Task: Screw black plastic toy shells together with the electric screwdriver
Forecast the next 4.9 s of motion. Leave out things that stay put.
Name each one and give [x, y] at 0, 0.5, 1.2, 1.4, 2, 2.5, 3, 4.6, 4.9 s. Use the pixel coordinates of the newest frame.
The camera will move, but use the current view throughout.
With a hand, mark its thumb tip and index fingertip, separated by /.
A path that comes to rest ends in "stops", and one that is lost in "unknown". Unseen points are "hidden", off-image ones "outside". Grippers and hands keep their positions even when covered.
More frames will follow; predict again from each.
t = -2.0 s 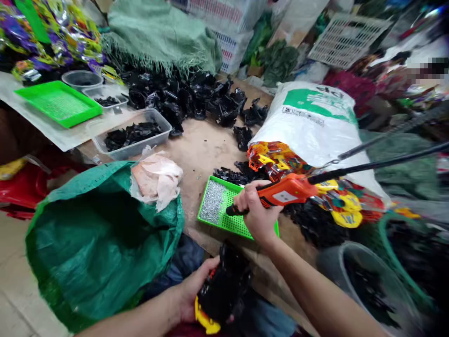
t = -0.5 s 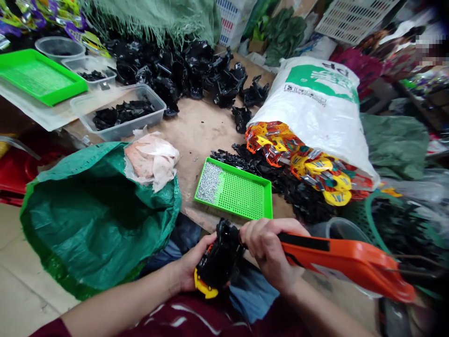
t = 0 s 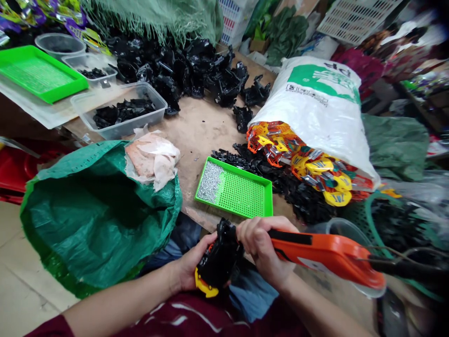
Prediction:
orange electric screwdriver: [305, 250] [284, 222] [276, 170] [273, 170] [271, 170] [338, 201] [343, 279] hidden [307, 261]
right hand: [255, 231]/[260, 240] [245, 214]/[251, 217] [248, 161]/[253, 165] [245, 161]/[251, 165] [243, 161]/[249, 165] [289, 183]/[292, 193] [283, 249]/[280, 265] unknown

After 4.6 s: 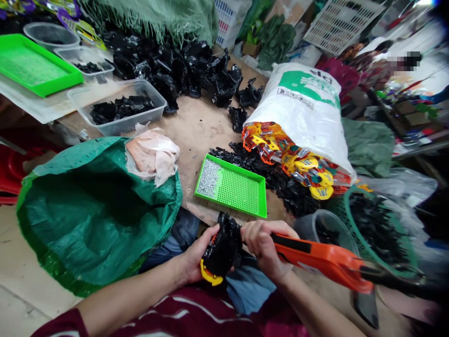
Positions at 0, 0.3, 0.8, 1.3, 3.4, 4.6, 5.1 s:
orange electric screwdriver: hidden [300, 241] [292, 230] [298, 228] [290, 133] stops
black and yellow toy car shell: [222, 249] [221, 248] [220, 244] [220, 247] [248, 254] [251, 267] [247, 266]
left hand: [218, 225]/[233, 244] [218, 224]/[233, 242] [217, 222]/[232, 242] [218, 223]/[231, 243] [240, 266]/[233, 232] [258, 246]/[264, 250] unknown

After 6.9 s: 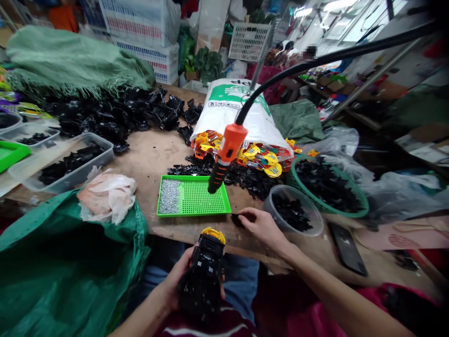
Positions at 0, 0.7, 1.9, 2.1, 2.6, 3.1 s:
black and yellow toy car shell: [204, 275] [205, 279] [204, 283] [204, 284] [205, 290] [206, 297]
small black plastic part: [239, 218] [239, 219] [214, 238] [215, 242] [215, 244] [216, 254]
left hand: [198, 244]/[223, 263] [199, 249]/[223, 261] [201, 249]/[221, 277] [201, 250]/[222, 279] [202, 253]/[221, 277] [205, 259]/[216, 274]
right hand: [241, 216]/[238, 216] [240, 222]/[237, 220] [217, 241]/[211, 237] [216, 243]/[210, 240] [216, 244]/[212, 242] [217, 254]/[215, 253]

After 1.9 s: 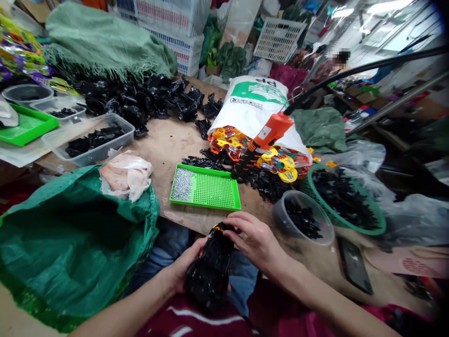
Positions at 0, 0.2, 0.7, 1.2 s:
black and yellow toy car shell: [211, 267] [211, 268] [211, 273] [211, 280]
small black plastic part: [226, 227] [226, 232] [224, 234] [224, 243]
left hand: [211, 237]/[228, 265] [211, 237]/[228, 266] [211, 240]/[228, 265] [213, 246]/[222, 262]
right hand: [228, 231]/[223, 226] [226, 232]/[221, 229] [225, 234]/[222, 232] [225, 243]/[223, 243]

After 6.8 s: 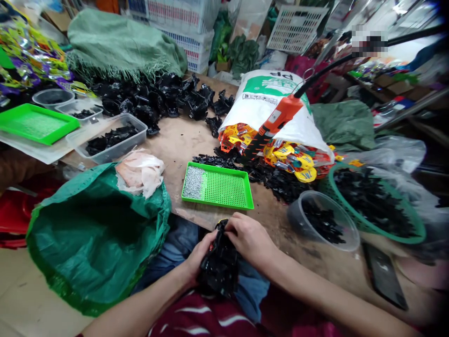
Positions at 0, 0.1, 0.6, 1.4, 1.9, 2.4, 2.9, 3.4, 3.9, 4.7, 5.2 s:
orange electric screwdriver: [271, 128] [271, 128] [271, 128] [258, 125] [228, 146] [221, 152] [220, 153] [232, 153] [262, 201] [261, 205] [255, 207]
black and yellow toy car shell: [220, 261] [219, 261] [218, 259] [210, 254] stops
left hand: [219, 230]/[228, 244] [219, 230]/[227, 245] [216, 229]/[224, 244] [206, 227]/[225, 249] [205, 222]/[226, 241] [203, 221]/[226, 240] [203, 224]/[224, 244] [205, 226]/[223, 247] [206, 226]/[214, 238] stops
right hand: [231, 231]/[229, 236] [230, 231]/[229, 237] [228, 231]/[223, 236] [232, 130]/[235, 125] [213, 149]/[217, 150] [209, 152]/[214, 155] [208, 154]/[212, 157] [218, 152]/[223, 156] [235, 201]/[237, 209] [237, 206]/[238, 212] [233, 209]/[234, 214]

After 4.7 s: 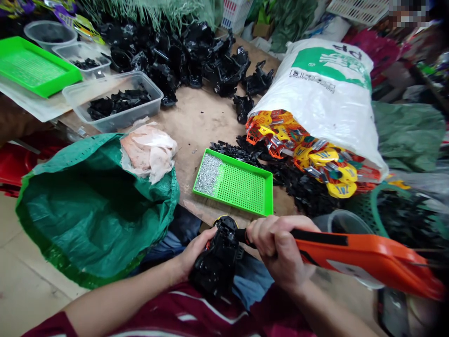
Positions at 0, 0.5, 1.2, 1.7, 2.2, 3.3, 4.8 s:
orange electric screwdriver: [333, 251] [318, 249] [304, 250] [320, 183] [272, 150] [341, 193] [298, 203]
left hand: [218, 227]/[223, 243] [216, 228]/[224, 242] [217, 228]/[223, 240] [214, 228]/[229, 249] [214, 227]/[233, 249] [217, 227]/[227, 246] [219, 226]/[226, 239]
right hand: [279, 232]/[278, 239] [269, 232]/[269, 239] [256, 231]/[258, 243] [277, 166]/[280, 172] [248, 142]/[252, 149] [289, 176]/[291, 191] [264, 196]/[267, 202]

